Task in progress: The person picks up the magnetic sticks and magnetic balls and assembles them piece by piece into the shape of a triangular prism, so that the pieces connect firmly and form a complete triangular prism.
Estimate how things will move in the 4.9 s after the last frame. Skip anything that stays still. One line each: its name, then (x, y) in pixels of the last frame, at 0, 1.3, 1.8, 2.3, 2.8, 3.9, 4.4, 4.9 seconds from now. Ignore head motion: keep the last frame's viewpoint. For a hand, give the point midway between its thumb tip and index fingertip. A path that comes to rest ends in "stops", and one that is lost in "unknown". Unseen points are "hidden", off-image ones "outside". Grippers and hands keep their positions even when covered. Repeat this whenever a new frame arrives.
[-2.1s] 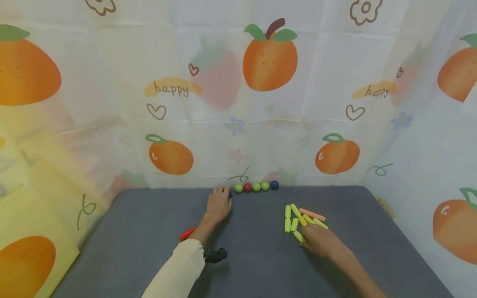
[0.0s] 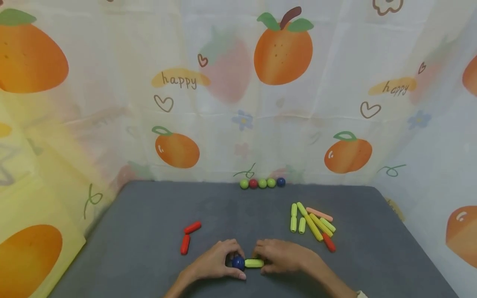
green magnetic ball: (271, 183) (272, 191) (275, 246) (273, 259) stops
short yellow-green magnetic stick: (302, 225) (302, 225) (302, 225) (302, 225) (302, 225) (302, 235) (304, 244) (279, 246)
right hand: (252, 263) (268, 188) (266, 248) (264, 265) (262, 262) (296, 235) (298, 241) (270, 242)

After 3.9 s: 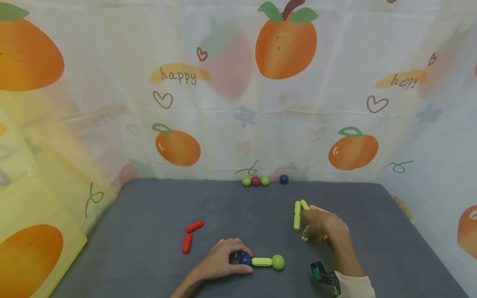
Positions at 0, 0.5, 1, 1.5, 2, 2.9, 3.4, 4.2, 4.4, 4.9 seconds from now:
blue magnetic ball: (284, 180) (284, 180) (284, 180) (284, 180) (284, 180) (277, 211) (272, 229) stops
short yellow-green magnetic stick: (306, 234) (308, 244) (282, 246) (276, 244) stops
left hand: (248, 261) (249, 261) (248, 261) (248, 262) (248, 261) (248, 261) (249, 261) (249, 261) (249, 261) (216, 239)
right hand: (300, 234) (302, 240) (273, 241) (269, 240) (269, 226) unknown

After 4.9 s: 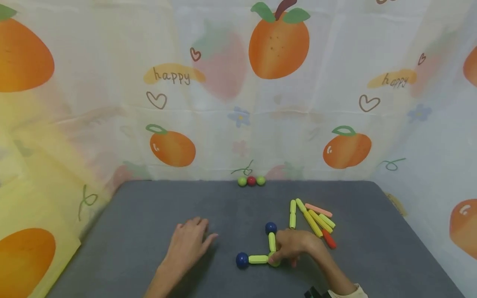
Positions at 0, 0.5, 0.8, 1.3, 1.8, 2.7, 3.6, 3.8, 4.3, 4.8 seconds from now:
blue magnetic ball: (242, 260) (242, 260) (242, 260) (242, 260) (242, 260) (242, 258) (241, 251) stops
blue magnetic ball: (271, 228) (271, 228) (271, 228) (271, 228) (271, 228) (255, 229) (255, 223) stops
green magnetic ball: (274, 260) (274, 260) (274, 260) (274, 260) (274, 261) (272, 256) (273, 249) stops
short red magnetic stick: (190, 243) (199, 241) (235, 239) (243, 243) (245, 242) (249, 242) (249, 236) stops
short yellow-green magnetic stick: (258, 259) (258, 259) (258, 259) (258, 259) (258, 259) (257, 256) (258, 249) stops
short yellow-green magnetic stick: (272, 243) (272, 243) (272, 243) (272, 243) (272, 243) (263, 242) (263, 235) stops
short yellow-green magnetic stick: (292, 221) (292, 221) (292, 221) (292, 221) (292, 221) (292, 221) hidden hidden hidden (251, 231)
short yellow-green magnetic stick: (293, 206) (293, 206) (293, 206) (293, 206) (293, 206) (293, 206) (293, 206) (290, 207) (287, 214) (288, 215)
left hand: (212, 239) (196, 245) (232, 242) (242, 245) (243, 241) (244, 245) (238, 253) stops
right hand: (273, 261) (273, 260) (273, 259) (271, 261) (273, 256) (267, 256) (287, 216) (292, 220) (294, 225) (246, 233)

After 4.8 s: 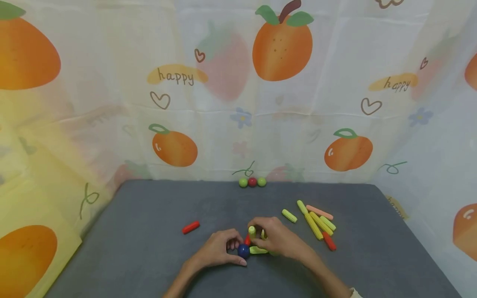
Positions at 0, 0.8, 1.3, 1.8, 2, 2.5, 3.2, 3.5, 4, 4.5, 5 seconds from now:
short yellow-green magnetic stick: (252, 232) (243, 242) stops
short yellow-green magnetic stick: (289, 216) (289, 223) (289, 228) (277, 238) (277, 239) (277, 241) stops
right hand: (247, 234) (262, 220) (279, 227) (269, 237) (267, 241) (268, 247) (266, 249) (265, 249) (266, 249) (267, 228) (261, 185)

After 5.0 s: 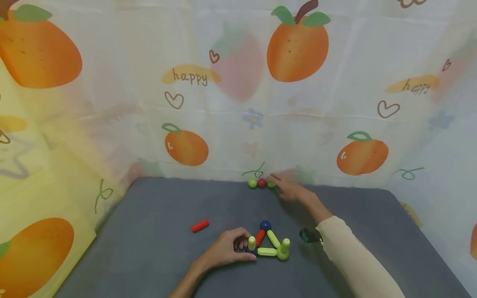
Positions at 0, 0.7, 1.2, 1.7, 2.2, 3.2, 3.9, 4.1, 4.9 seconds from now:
green magnetic ball: (271, 184) (283, 203) (291, 231) (288, 239) stops
green magnetic ball: (253, 183) (253, 183) (253, 183) (253, 183) (253, 183) (253, 183) (253, 183) (253, 183) (251, 217)
left hand: (250, 250) (250, 249) (249, 250) (250, 249) (250, 249) (206, 221) (228, 208) (246, 189) (252, 215)
right hand: (271, 187) (275, 205) (279, 234) (277, 244) (281, 254) stops

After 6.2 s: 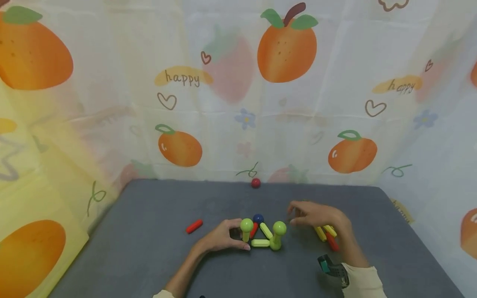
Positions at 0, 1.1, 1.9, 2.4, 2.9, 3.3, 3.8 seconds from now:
short yellow-green magnetic stick: hidden (335, 220) (263, 226) stops
short yellow-green magnetic stick: (305, 208) (305, 208) (305, 208) (305, 208) (305, 208) (301, 211) (296, 213)
long yellow magnetic stick: (320, 233) (320, 233) (320, 233) (320, 233) (320, 233) (309, 222) hidden
right hand: (284, 221) (329, 222) (261, 229) (260, 228) (291, 214) (308, 231) (299, 223)

